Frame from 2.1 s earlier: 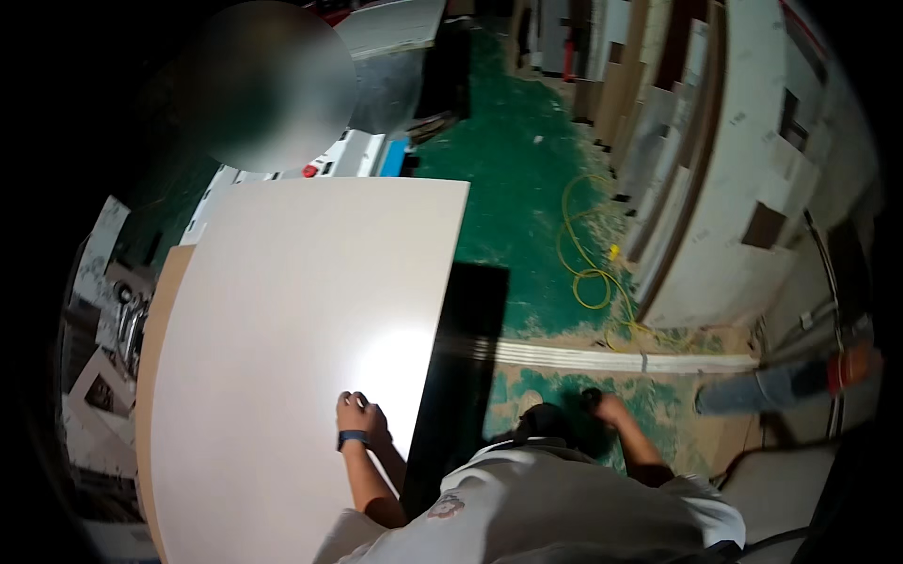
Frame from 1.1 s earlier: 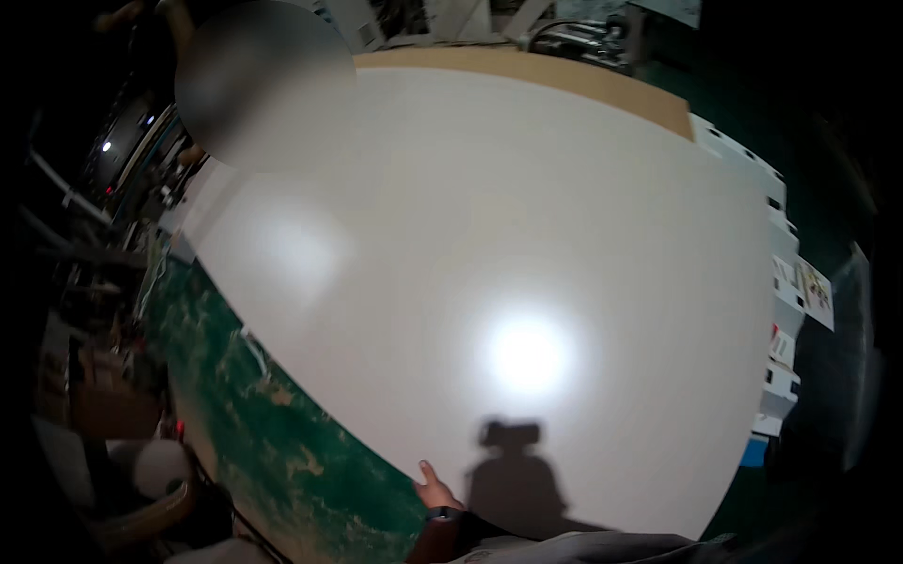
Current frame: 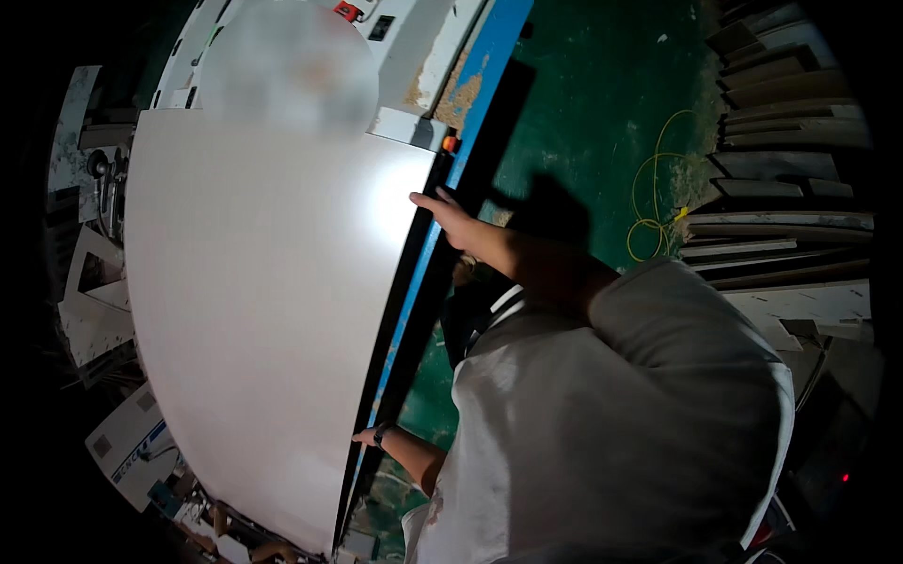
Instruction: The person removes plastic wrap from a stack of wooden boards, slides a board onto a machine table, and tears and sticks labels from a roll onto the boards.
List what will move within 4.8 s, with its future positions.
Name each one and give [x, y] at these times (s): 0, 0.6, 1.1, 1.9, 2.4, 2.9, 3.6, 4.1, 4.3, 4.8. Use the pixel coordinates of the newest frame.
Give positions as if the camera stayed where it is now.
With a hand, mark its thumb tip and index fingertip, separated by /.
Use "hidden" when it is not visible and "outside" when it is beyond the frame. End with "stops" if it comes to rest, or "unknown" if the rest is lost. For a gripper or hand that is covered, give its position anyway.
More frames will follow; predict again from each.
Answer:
glossy beige board: [254, 303] [259, 337] [273, 345] [255, 391] [255, 388] [250, 303] [256, 318] [263, 315] [254, 304] [252, 311]
left hand: [347, 436]/[360, 431] [377, 463]/[383, 454] [336, 466]/[334, 479] [318, 488]/[314, 486] [315, 488]/[310, 484] [317, 437]/[314, 443] [313, 381]/[312, 380] [321, 378]/[320, 378] [326, 382]/[324, 383] [329, 385]/[327, 387]
right hand: [410, 198]/[439, 198] [422, 159]/[433, 131] [443, 81]/[456, 70] [404, 88]/[418, 85] [406, 81]/[416, 84] [331, 157]/[330, 133] [434, 176]/[440, 179] [395, 159]/[388, 147] [346, 189]/[322, 187] [349, 202]/[324, 206]

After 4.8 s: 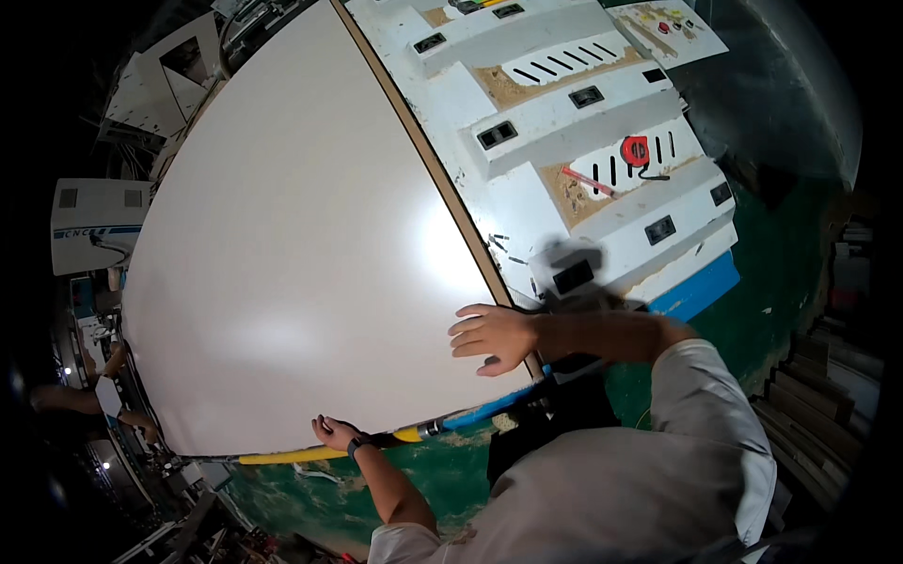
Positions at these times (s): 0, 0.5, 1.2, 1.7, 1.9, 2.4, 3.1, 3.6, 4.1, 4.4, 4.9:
glossy beige board: [289, 275] [289, 281] [278, 248] [257, 210] stops
clear plastic wrap sheet: [776, 99] [776, 99] [776, 99] [776, 99] [776, 99] [776, 99] [776, 99] [772, 105] [796, 98] [815, 107] hidden
left hand: [323, 423]/[318, 421] [317, 415]/[311, 413] [340, 401]/[331, 394] [574, 387]/[575, 379] [679, 356]/[680, 347] [748, 264]/[746, 260] [765, 183]/[763, 181] [749, 127]/[747, 140] [797, 147]/[796, 147] [809, 122]/[804, 121] unknown
right hand: [484, 374]/[461, 356] [534, 344]/[529, 335] [578, 351]/[565, 341] [650, 449]/[647, 441] [685, 454]/[686, 451] [759, 349]/[760, 340] [797, 199]/[802, 198] [828, 185]/[822, 183] [809, 138]/[802, 136] [828, 137]/[819, 127] unknown

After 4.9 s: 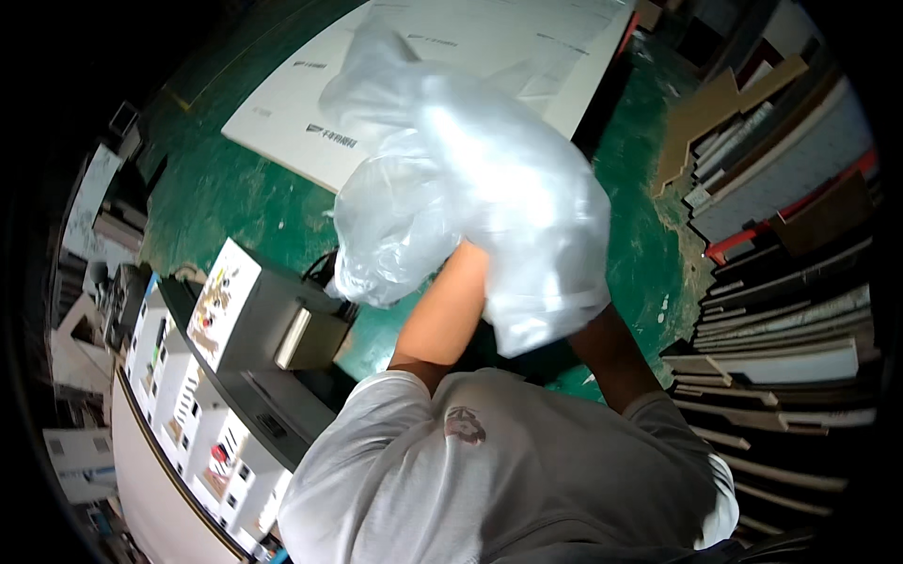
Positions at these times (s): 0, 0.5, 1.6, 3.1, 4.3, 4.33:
clear plastic wrap sheet: [473, 197] [464, 159] [577, 56] [611, 22] outside outside
left hand: [502, 172]/[520, 152] [471, 189]/[468, 182] [611, 46]/[610, 44] [549, 31]/[540, 38] outside outside
right hand: [542, 235]/[531, 218] [537, 191]/[534, 179] [645, 54]/[637, 37] [664, 15]/[663, 13] outside outside

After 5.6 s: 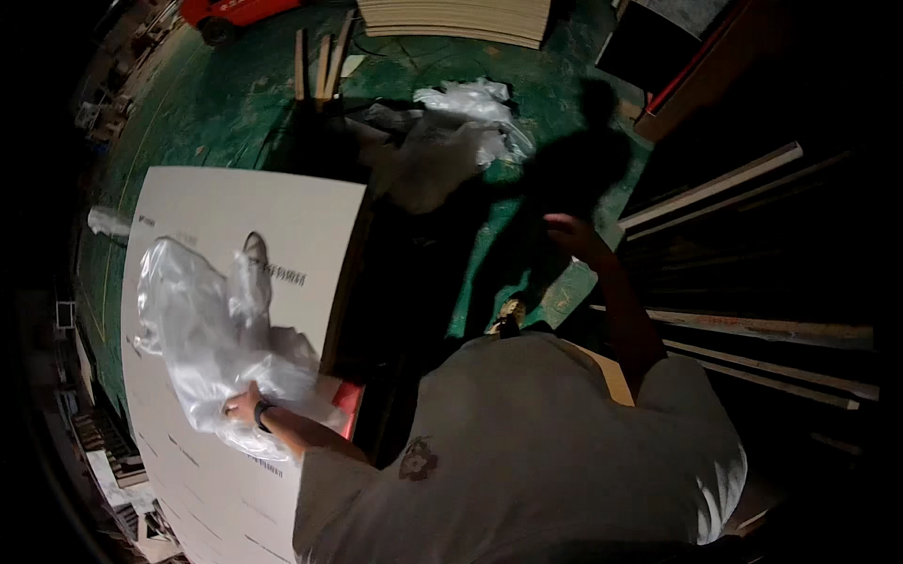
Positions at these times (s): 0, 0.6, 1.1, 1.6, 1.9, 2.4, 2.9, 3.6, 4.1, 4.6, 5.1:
clear plastic wrap sheet: [226, 345] [429, 128] [456, 85] [444, 56] [459, 100] stops
white board with printed logos: [219, 395] [219, 395] [219, 395] [219, 395] [219, 395] [219, 395] [219, 395] [214, 382] [220, 352] [219, 359] [223, 331]
left hand: [251, 374]/[225, 394] [481, 102]/[485, 89] [420, 68]/[419, 65] [518, 303]/[514, 315] [553, 301]/[547, 311] [581, 334]/[579, 339] [523, 398]/[520, 399] [315, 417]/[305, 413] [301, 347]/[301, 351] [302, 344]/[299, 351] [304, 319]/[303, 326]
right hand: [549, 234]/[544, 218] [503, 114]/[474, 68] [454, 61]/[438, 35] [457, 80]/[440, 80] [413, 156]/[393, 158] [349, 195]/[340, 181] [343, 176]/[352, 159] [355, 172]/[361, 152] [340, 235]/[335, 220] [336, 235]/[331, 224] [327, 222]/[331, 213]

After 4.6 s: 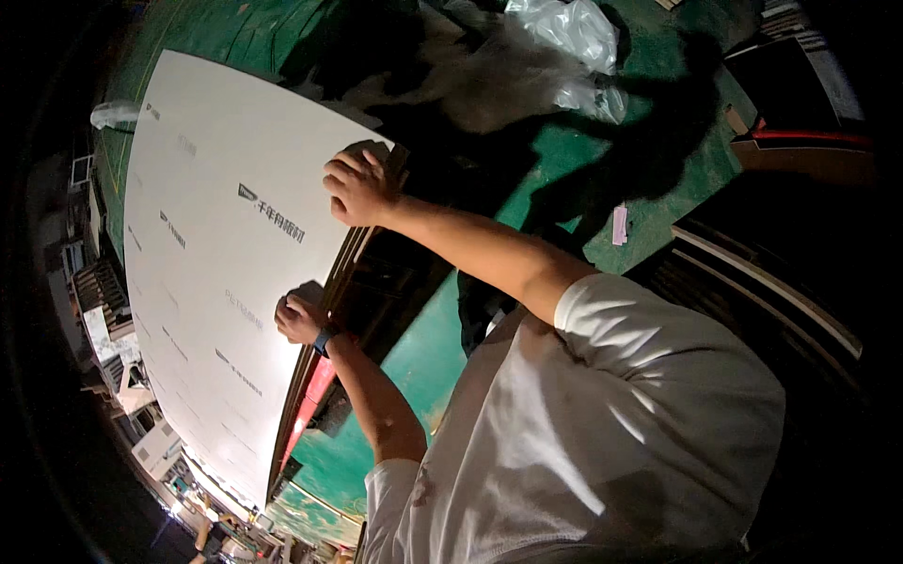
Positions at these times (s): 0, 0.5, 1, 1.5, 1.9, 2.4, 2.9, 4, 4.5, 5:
white board with printed logos: [212, 282] [213, 265] [255, 345] stops
left hand: [289, 297]/[287, 298] [292, 280]/[292, 282] [357, 325]/[345, 322] [491, 390]/[497, 391] [520, 350]/[514, 348] [590, 362]/[587, 362] [548, 368]/[544, 365] [543, 387]/[544, 383] [527, 399]/[530, 394] [438, 463]/[439, 459]
right hand: [338, 198]/[335, 184] [327, 186]/[335, 174] [407, 124]/[412, 107] [398, 139]/[410, 134] [389, 141]/[397, 139] [380, 145]/[390, 141] [389, 127]/[393, 121] [386, 86]/[408, 63] [368, 76]/[383, 52] [264, 422]/[253, 425]

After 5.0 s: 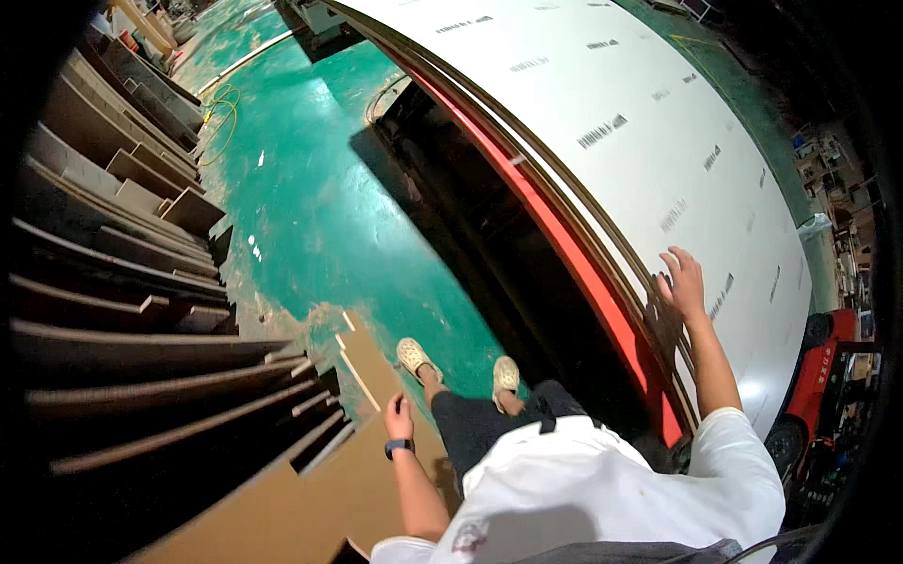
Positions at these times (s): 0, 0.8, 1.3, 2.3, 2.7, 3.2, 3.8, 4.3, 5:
left hand: [405, 400]/[402, 395] [362, 413]/[365, 418] [323, 340]/[326, 341] [503, 415]/[500, 408] [505, 429]/[498, 421] [539, 487]/[534, 481] [528, 502]/[520, 495] [469, 508]/[467, 503] [439, 490]/[439, 490]
right hand: [664, 280]/[668, 256] [574, 193]/[607, 168] [495, 238]/[500, 232] [701, 469]/[696, 466] [706, 461]/[704, 463] [711, 465]/[708, 464] [716, 450]/[714, 447] [703, 438]/[716, 428] [613, 290]/[633, 266]

